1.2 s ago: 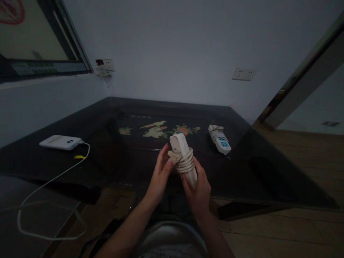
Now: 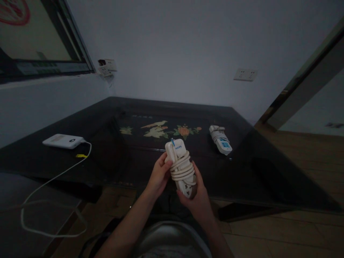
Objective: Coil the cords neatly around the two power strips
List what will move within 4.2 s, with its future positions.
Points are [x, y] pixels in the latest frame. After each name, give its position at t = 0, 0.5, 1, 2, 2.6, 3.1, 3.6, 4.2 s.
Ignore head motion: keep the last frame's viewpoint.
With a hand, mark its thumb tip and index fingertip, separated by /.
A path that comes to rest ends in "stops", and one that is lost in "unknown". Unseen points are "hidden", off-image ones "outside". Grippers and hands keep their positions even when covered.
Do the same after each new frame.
white power strip with cream cord: [182, 168] [182, 167] [186, 164] [206, 140] stops
left hand: [173, 160]/[175, 151] [175, 158]/[176, 154] [167, 151]/[176, 149] [203, 133]/[202, 132] [205, 132]/[203, 130] [203, 132]/[202, 130] [186, 126]/[188, 123] [180, 133]/[188, 133]
right hand: [179, 191]/[192, 163] [180, 188]/[194, 163] [185, 182]/[195, 160] [205, 149]/[213, 138] [205, 145]/[214, 139] [205, 148]/[212, 141] [194, 135]/[195, 128] [178, 132]/[176, 124]

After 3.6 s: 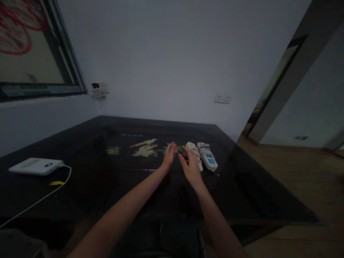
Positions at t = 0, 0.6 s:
left hand: [173, 145]/[175, 142] [168, 152]/[176, 151]
right hand: [180, 154]/[182, 146] [165, 151]/[164, 143]

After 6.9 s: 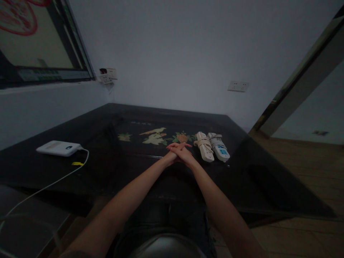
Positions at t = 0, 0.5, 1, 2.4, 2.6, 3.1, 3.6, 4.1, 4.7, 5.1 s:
white power strip with cream cord: [205, 146] [205, 146] [205, 146] [205, 146] [205, 146] [205, 146] [204, 143] [203, 144] [192, 141] [189, 137]

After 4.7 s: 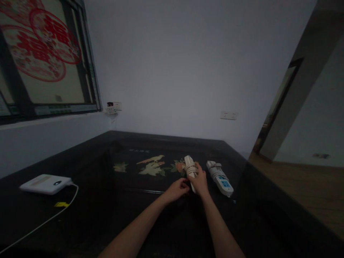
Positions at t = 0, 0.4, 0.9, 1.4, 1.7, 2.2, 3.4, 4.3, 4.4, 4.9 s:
white power strip with cream cord: [191, 172] [188, 168] [182, 161] [195, 171] [192, 171] [186, 166] [188, 168] [179, 171] [181, 172] [181, 173]
left hand: [190, 191]/[190, 183] [192, 195]/[190, 178] [183, 173]/[182, 170] [185, 178]/[193, 180] [183, 175]/[190, 180] [177, 171]/[182, 176] [180, 177]/[184, 178] [171, 178]/[175, 181] [172, 180]/[176, 182] [178, 184]/[179, 179]
right hand: [189, 175]/[195, 163] [184, 171]/[196, 160] [193, 165]/[199, 158] [205, 162]/[194, 161] [206, 162]/[194, 160] [195, 165]/[195, 161] [197, 164]/[197, 163] [191, 166]/[193, 165] [196, 164]/[195, 163] [202, 163]/[202, 164]

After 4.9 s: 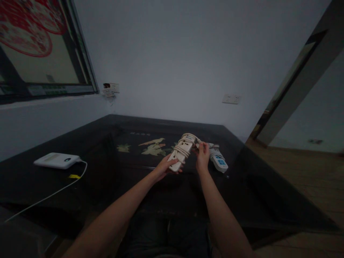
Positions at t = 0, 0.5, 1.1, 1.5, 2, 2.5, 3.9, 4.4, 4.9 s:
white power strip with cream cord: [182, 151] [185, 153] [175, 149] [183, 163] [181, 152] [166, 144] [182, 156] [168, 145] [157, 141]
left hand: [179, 160]/[179, 157] [177, 162]/[181, 157] [173, 154]/[172, 154] [176, 159]/[174, 165] [171, 151]/[173, 153] [161, 145]/[162, 147] [172, 154]/[173, 158] [163, 146]/[163, 150] [155, 143]/[157, 148]
right hand: [201, 143]/[201, 144] [201, 145]/[199, 144] [211, 143]/[210, 143] [209, 143]/[211, 142] [197, 145]/[195, 145] [186, 152]/[189, 148] [200, 145]/[200, 146] [188, 152]/[191, 150] [197, 150]/[199, 146]

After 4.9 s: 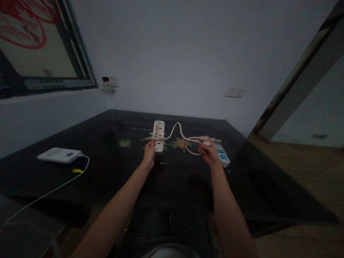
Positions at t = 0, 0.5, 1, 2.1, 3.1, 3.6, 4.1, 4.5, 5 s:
white power strip with cream cord: [158, 136] [181, 159] [185, 166] [184, 150] [174, 144] [185, 157] [186, 154] [185, 147] [171, 140]
left hand: [156, 137]/[158, 143] [176, 157]/[174, 159] [175, 160]/[172, 164] [172, 148]/[172, 152] [168, 144]/[167, 149] [177, 155]/[177, 157] [176, 154]/[177, 155] [173, 149]/[174, 149] [164, 141]/[166, 144]
right hand: [200, 145]/[202, 141] [211, 139]/[215, 138] [194, 142]/[197, 140] [178, 153]/[176, 149] [197, 144]/[196, 146] [213, 138]/[209, 136] unknown

